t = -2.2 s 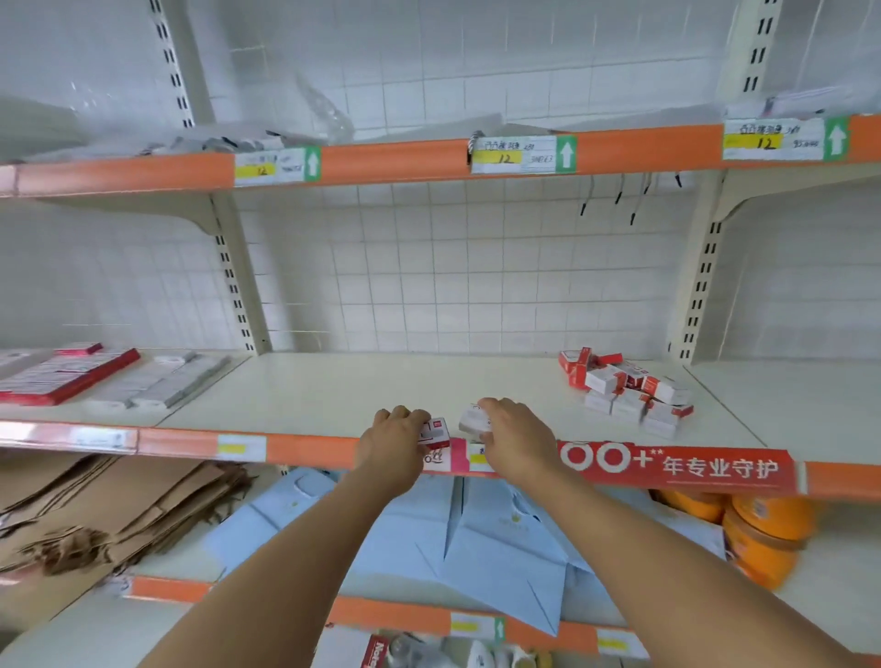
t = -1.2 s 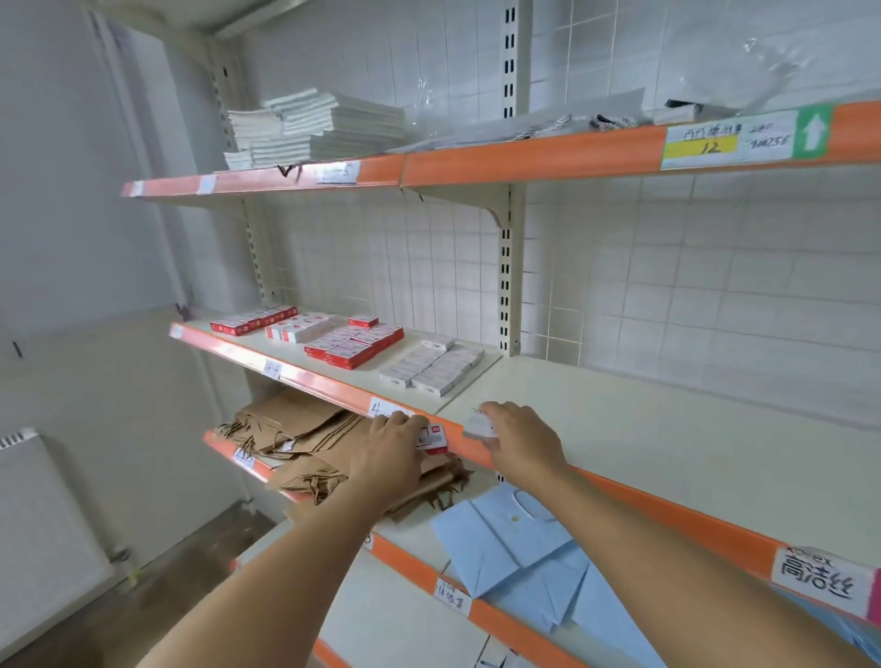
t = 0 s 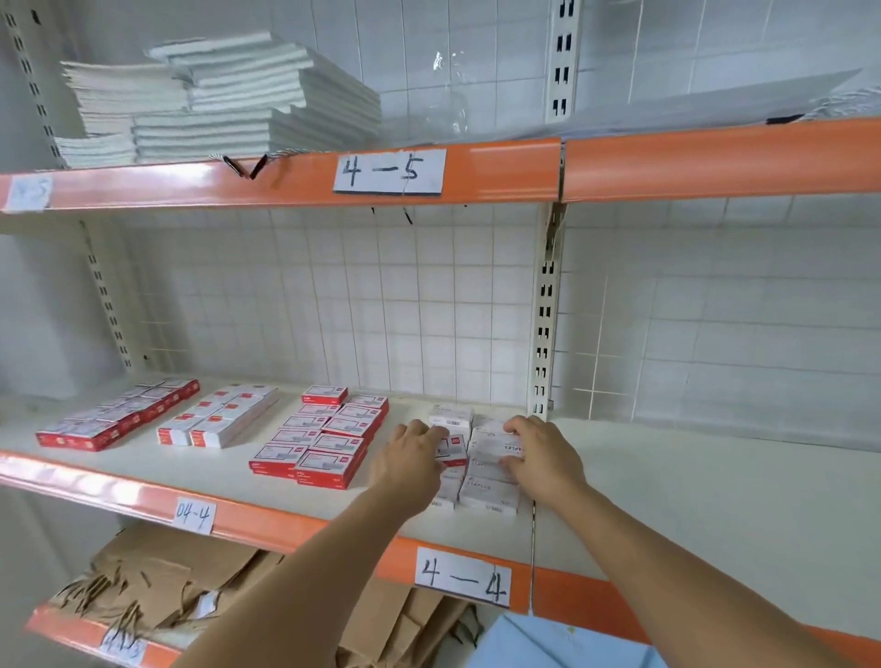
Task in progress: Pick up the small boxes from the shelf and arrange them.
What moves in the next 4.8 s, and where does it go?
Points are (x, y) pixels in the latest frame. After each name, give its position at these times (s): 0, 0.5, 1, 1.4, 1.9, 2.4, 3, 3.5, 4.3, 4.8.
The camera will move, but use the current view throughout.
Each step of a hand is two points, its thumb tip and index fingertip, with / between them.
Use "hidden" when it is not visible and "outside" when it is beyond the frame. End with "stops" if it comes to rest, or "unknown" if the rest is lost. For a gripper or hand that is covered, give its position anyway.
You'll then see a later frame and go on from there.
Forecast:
red and white staples box: (450, 449) (457, 463) (448, 465) (448, 465) (448, 465) (448, 465) (448, 465) (448, 465) (408, 432) (379, 404)
pale grey staples box: (501, 443) (496, 443) (499, 430) (500, 416) (497, 393) (497, 380) (493, 415) stops
left hand: (442, 450)/(447, 420) (461, 443)/(457, 419) (494, 442)/(500, 408) (494, 426)/(491, 400) (484, 386)/(470, 379) (496, 394)/(496, 378) (474, 400)/(473, 379) (448, 405)/(445, 391) (364, 419)/(366, 405) (335, 393)/(339, 381)
right hand: (503, 448)/(503, 420) (513, 452)/(500, 429) (517, 414)/(510, 425) (499, 418)/(503, 393) (498, 402)/(503, 393) (496, 400)/(486, 386) (508, 414)/(498, 396) (463, 413)/(457, 405) (415, 430)/(408, 405) (382, 400)/(379, 381)

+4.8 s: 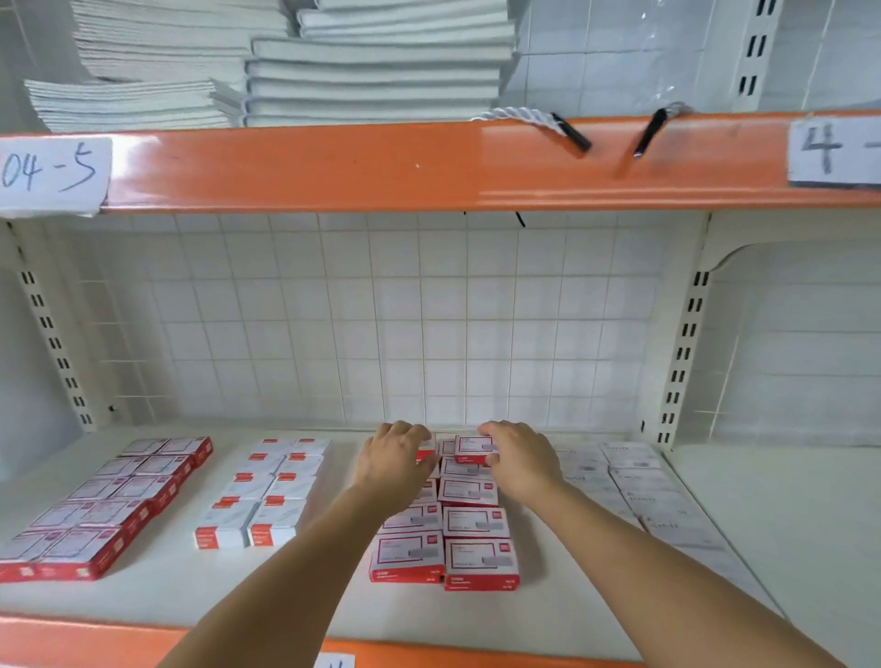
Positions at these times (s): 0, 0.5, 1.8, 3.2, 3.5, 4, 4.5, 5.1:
left hand: (438, 446)/(430, 426) (446, 439)/(443, 418) outside outside outside outside outside outside
right hand: (493, 447)/(478, 421) (472, 441)/(471, 414) outside outside outside outside outside outside

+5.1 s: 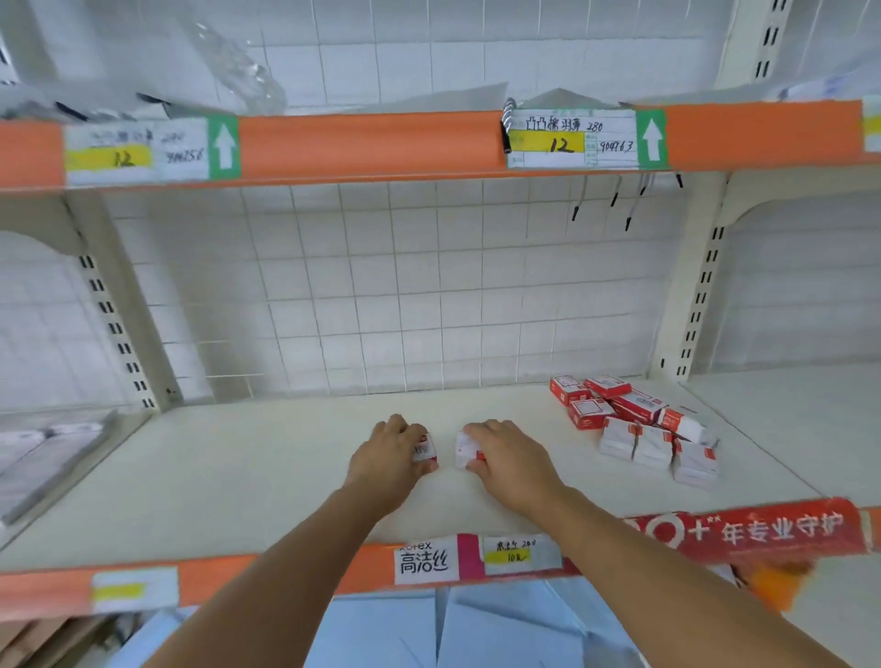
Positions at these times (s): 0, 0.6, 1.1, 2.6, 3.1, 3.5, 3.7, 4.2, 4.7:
red and white staples box: (424, 449) (160, 551) outside outside outside outside outside outside outside
white box with orange tab: (468, 449) (254, 509) outside outside outside outside outside outside outside
left hand: (435, 453)/(425, 429) (185, 551)/(173, 515) outside outside outside outside outside outside outside
right hand: (466, 450)/(461, 416) (241, 514)/(240, 472) outside outside outside outside outside outside outside

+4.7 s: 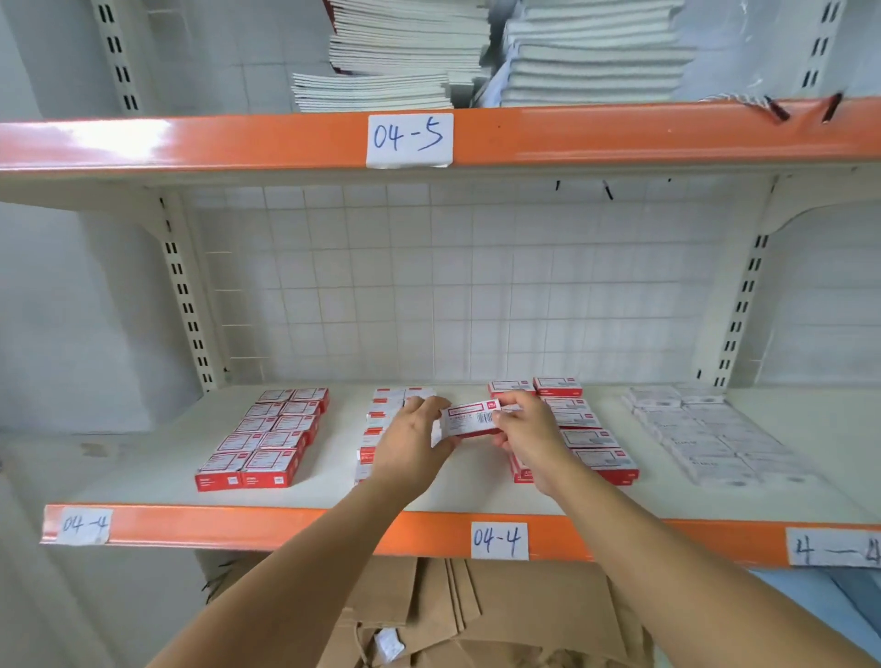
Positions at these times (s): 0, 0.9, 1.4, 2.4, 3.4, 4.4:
red and white staples box: (471, 419) (522, 395) stops
left hand: (457, 431)/(447, 397) (495, 382)/(492, 394) (505, 403)/(493, 381) (815, 445)/(789, 407) outside outside
right hand: (496, 411)/(491, 397) (533, 408)/(533, 379) (528, 398)/(523, 374) (878, 461)/outside outside outside

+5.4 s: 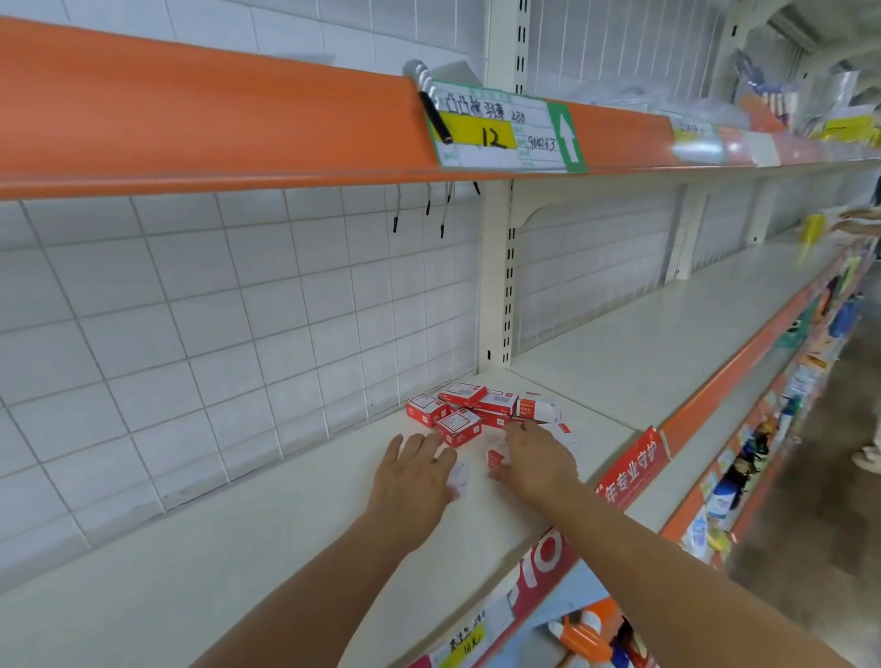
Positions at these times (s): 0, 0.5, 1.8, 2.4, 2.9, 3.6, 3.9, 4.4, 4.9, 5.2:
white box with orange tab: (456, 475) (363, 498) hidden hidden hidden hidden hidden hidden hidden hidden
white box with orange tab: (498, 459) (406, 484) hidden hidden hidden hidden hidden hidden hidden hidden
left hand: (454, 476)/(450, 442) (369, 501)/(363, 469) unknown
right hand: (490, 457)/(499, 423) (410, 491)/(402, 454) unknown

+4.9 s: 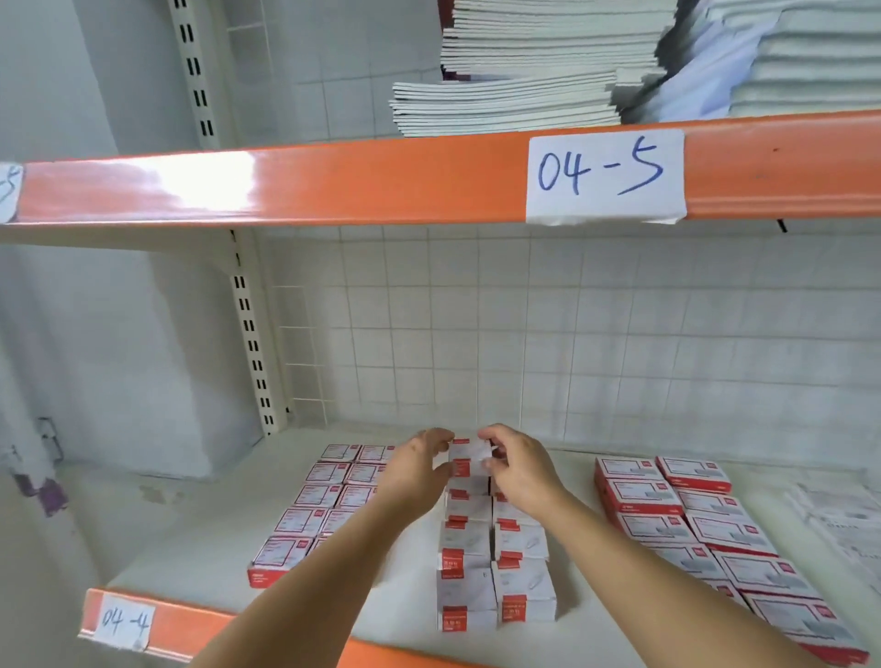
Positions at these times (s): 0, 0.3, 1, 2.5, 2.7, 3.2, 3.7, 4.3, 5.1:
white box with orange tab: (468, 457) (475, 452) (514, 481) hidden hidden hidden hidden hidden hidden
left hand: (453, 458)/(450, 427) (456, 447)/(461, 421) (516, 455)/(511, 422) outside outside outside outside outside outside
right hand: (485, 457)/(476, 429) (489, 449)/(481, 424) (540, 467)/(540, 432) unknown

